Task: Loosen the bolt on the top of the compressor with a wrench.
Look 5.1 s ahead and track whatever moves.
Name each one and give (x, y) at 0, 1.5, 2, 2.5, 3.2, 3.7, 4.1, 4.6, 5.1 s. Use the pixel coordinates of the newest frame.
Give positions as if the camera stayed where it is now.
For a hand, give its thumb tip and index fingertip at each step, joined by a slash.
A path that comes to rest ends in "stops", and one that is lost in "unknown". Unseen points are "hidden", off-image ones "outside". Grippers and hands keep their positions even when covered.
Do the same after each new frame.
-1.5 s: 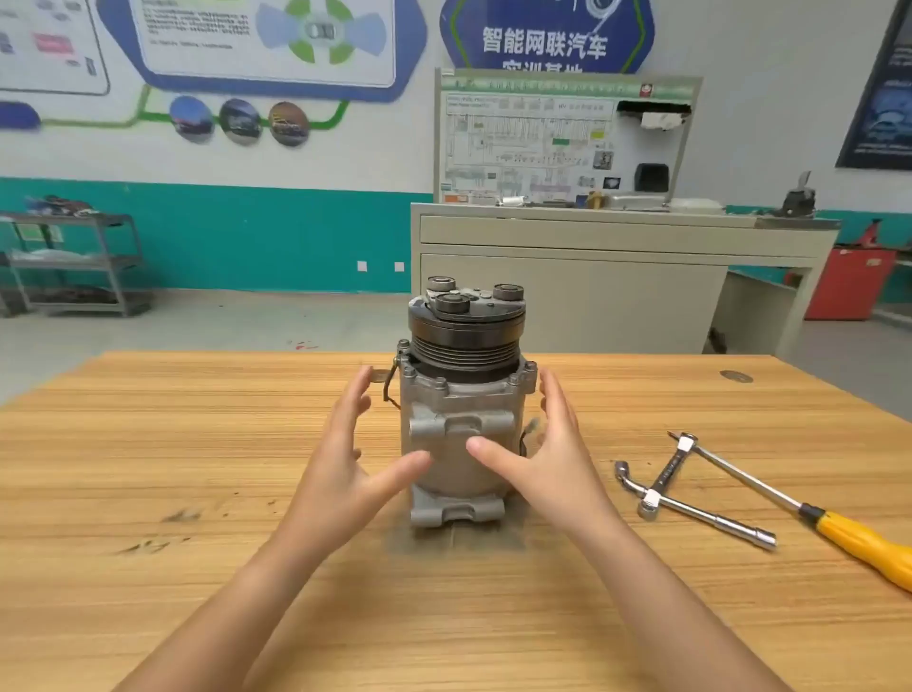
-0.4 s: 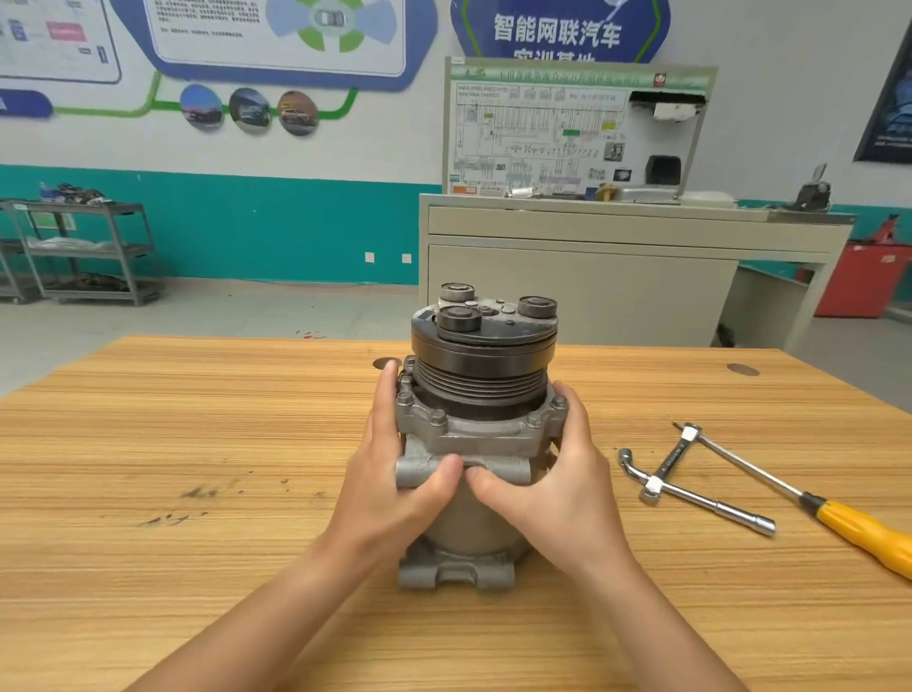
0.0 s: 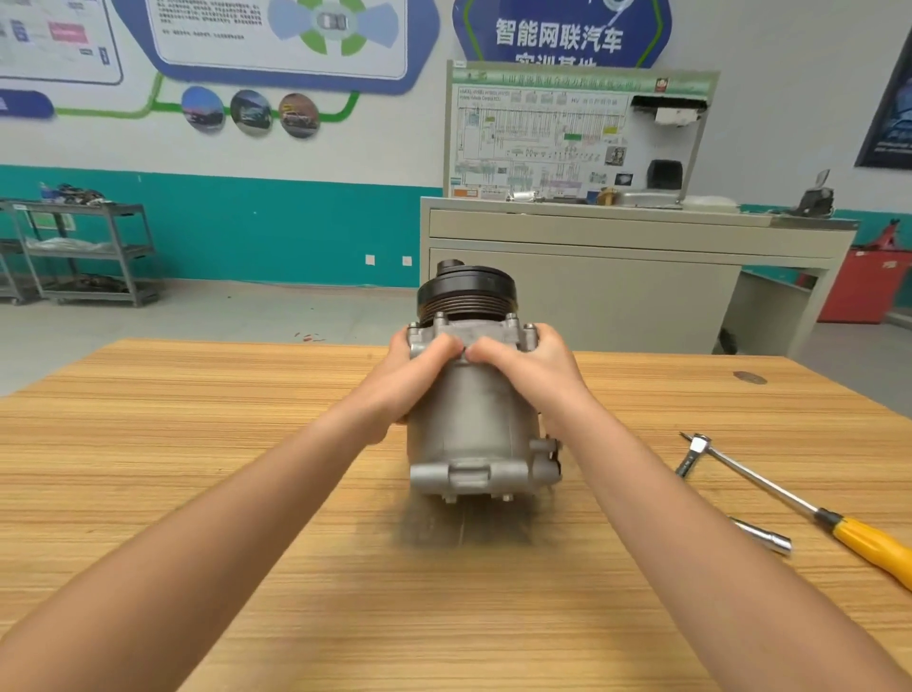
gray metal compressor: (473, 388) (451, 444) (474, 387) (471, 399) (474, 413) (464, 411) (464, 411) (465, 411) (458, 408)
silver offset box-end wrench: (687, 465) (687, 465) (687, 465) (687, 465) (687, 465) (687, 465) (687, 465) (707, 478) (733, 443)
left hand: (459, 337)/(427, 331) (393, 390)/(381, 453) (439, 261)/(407, 319) (460, 272)/(424, 312) (433, 257)/(421, 281) (404, 282)/(435, 284) (398, 286)/(431, 284) (403, 283)/(436, 283) (393, 278)/(418, 266)
right hand: (460, 350)/(494, 334) (509, 394)/(523, 450) (541, 288)/(540, 327) (538, 306)/(533, 354) (552, 319)/(536, 368) (621, 441)/(614, 472) (686, 495)/(688, 491) (678, 461)/(713, 506) (711, 442)/(704, 447)

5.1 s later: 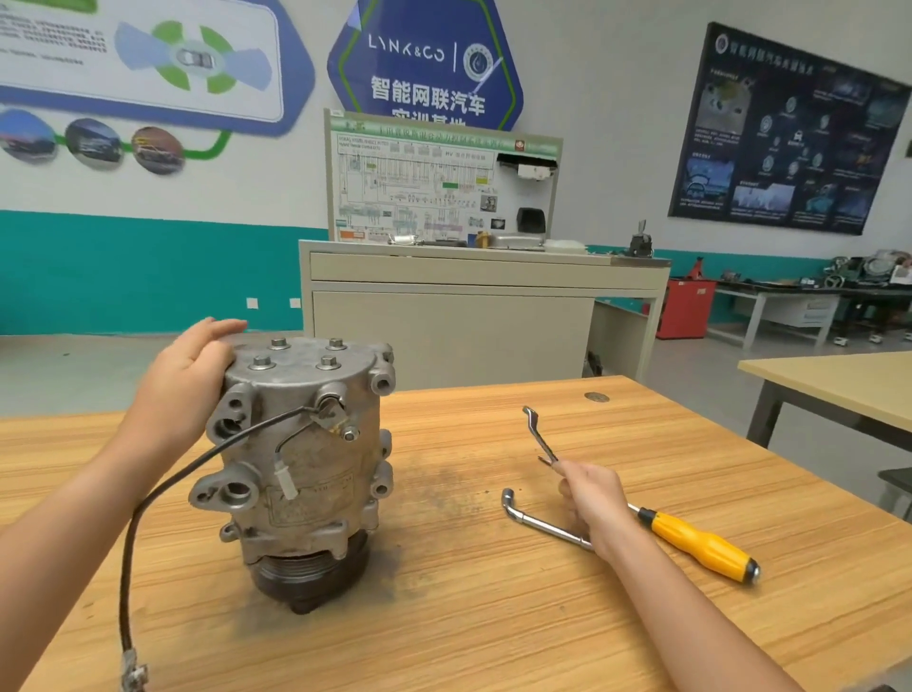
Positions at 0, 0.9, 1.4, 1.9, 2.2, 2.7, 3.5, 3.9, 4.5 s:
silver offset box-end wrench: (561, 465) (476, 314) (472, 287) (423, 331) (424, 332) (450, 346) (387, 352) (390, 358) (352, 352)
left hand: (222, 340)/(255, 324) (204, 345)/(228, 324) (199, 346)/(219, 326) (203, 344)/(224, 323) (198, 351)/(226, 324) (199, 351)/(228, 326) (212, 354)/(242, 335) (242, 358)/(239, 337) (235, 364)/(235, 343)
right hand: (553, 465)/(548, 470) (468, 289)/(455, 267) (473, 295)/(453, 243) (429, 342)/(406, 306) (433, 333)/(406, 302) (475, 327)/(434, 317) (410, 348)/(376, 318) (437, 365)/(400, 349) (413, 355)/(394, 366)

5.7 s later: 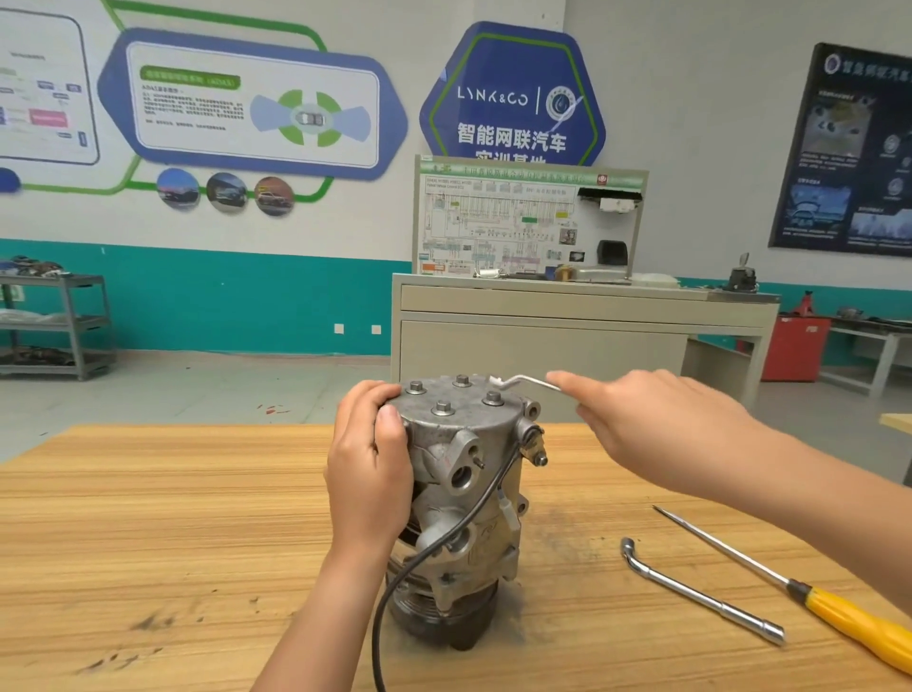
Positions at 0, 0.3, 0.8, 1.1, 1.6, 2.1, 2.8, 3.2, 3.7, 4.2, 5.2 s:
silver offset box-end wrench: (596, 397) (607, 397) (582, 376) (482, 354) (595, 408) (593, 397) (599, 391) (490, 358) (601, 316) (608, 400) (582, 373)
right hand: (581, 391)/(530, 350) (601, 392)/(549, 379) (571, 371)/(546, 345) (483, 343)/(471, 345) (568, 391)/(534, 369) (571, 379)/(532, 368) (565, 392)/(542, 376) (494, 349)/(483, 357) (579, 317)/(569, 306) (590, 388)/(550, 370) (578, 384)/(579, 374)

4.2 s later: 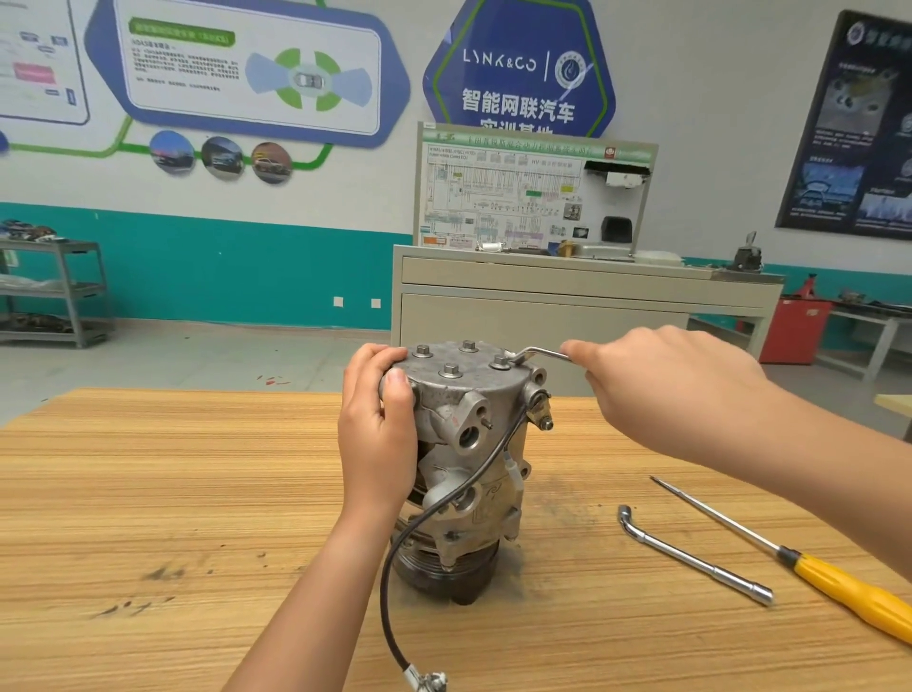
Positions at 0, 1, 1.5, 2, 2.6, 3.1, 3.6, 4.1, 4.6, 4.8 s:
silver offset box-end wrench: (616, 367) (589, 342) (566, 284) (608, 385) (600, 346) (579, 263) (605, 368) (611, 356) (512, 327) (481, 322)
right hand: (599, 354)/(558, 336) (584, 353)/(586, 343) (546, 269)/(538, 269) (587, 371)/(548, 324) (602, 366)/(588, 348) (559, 272)/(547, 276) (603, 355)/(540, 307) (599, 351)/(551, 343) (504, 323)/(506, 326) (471, 313)/(462, 312)

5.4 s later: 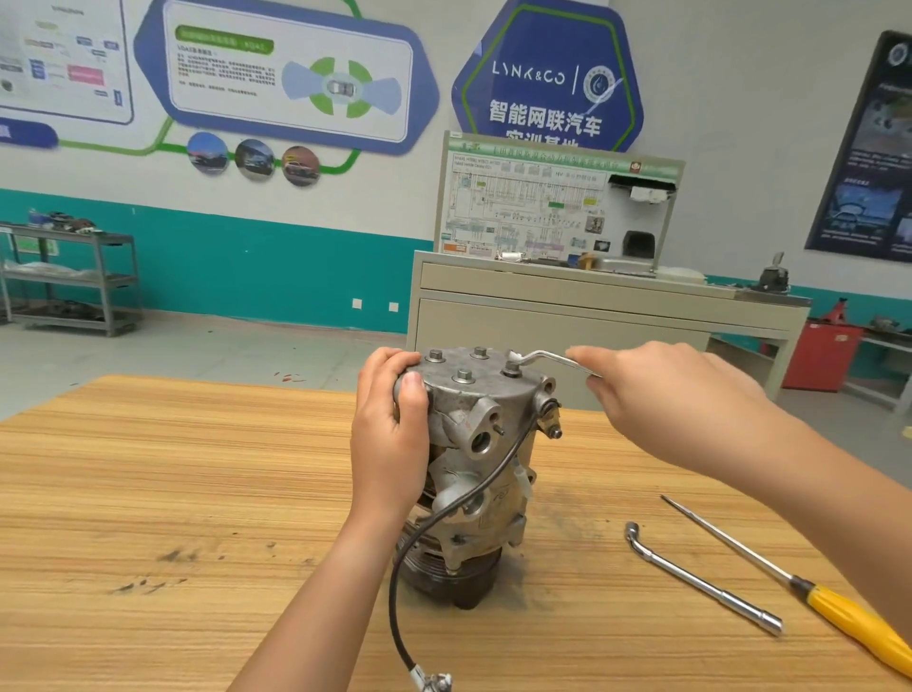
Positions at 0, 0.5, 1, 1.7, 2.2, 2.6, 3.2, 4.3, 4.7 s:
silver offset box-end wrench: (613, 375) (630, 369) (513, 312) (612, 376) (624, 377) (600, 369) (630, 367) (624, 357) (617, 368)
right hand: (594, 360)/(554, 340) (605, 376)/(608, 368) (509, 298)/(508, 308) (595, 363)/(549, 345) (613, 356)/(571, 337) (580, 364)/(539, 348) (624, 361)/(575, 353) (549, 341)/(550, 331) (541, 366)/(553, 353)

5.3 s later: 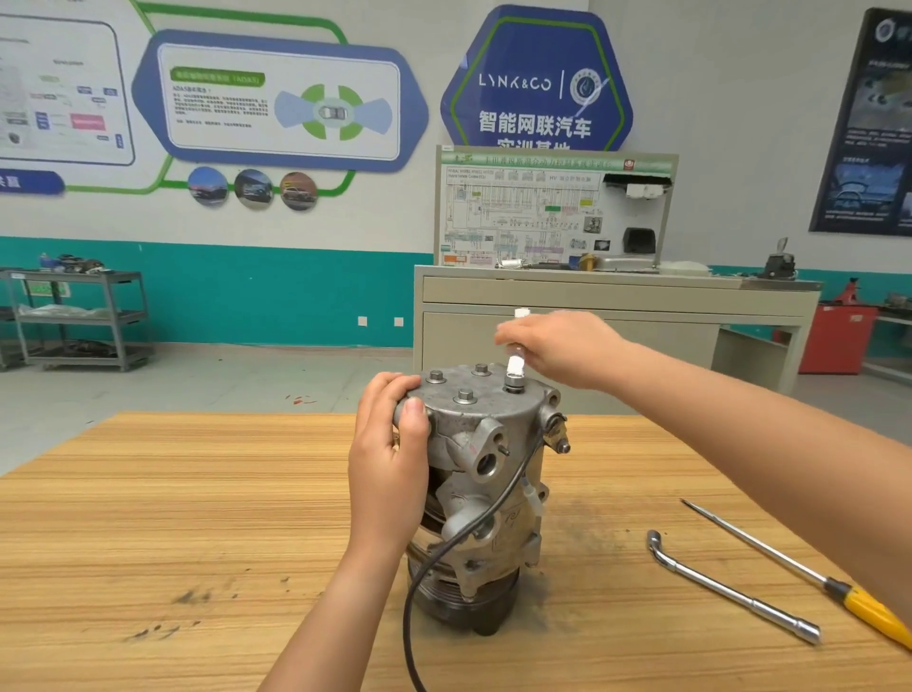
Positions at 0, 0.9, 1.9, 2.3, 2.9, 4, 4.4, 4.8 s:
silver offset box-end wrench: (519, 348) (636, 374) (640, 345) (630, 371) (539, 294) (630, 369) (508, 344) (643, 341)
left hand: (410, 404)/(428, 380) (412, 400)/(431, 384) (413, 398)/(430, 385) (413, 399)/(431, 385) (410, 404)/(427, 384) (408, 403)/(429, 382) (402, 403)/(423, 380) (439, 395)/(430, 377)
right hand: (505, 340)/(494, 337) (606, 360)/(556, 344) (593, 339)/(543, 336) (602, 383)/(576, 356) (524, 288)/(520, 277) (615, 374)/(613, 363) (505, 335)/(496, 329) (617, 338)/(606, 336)

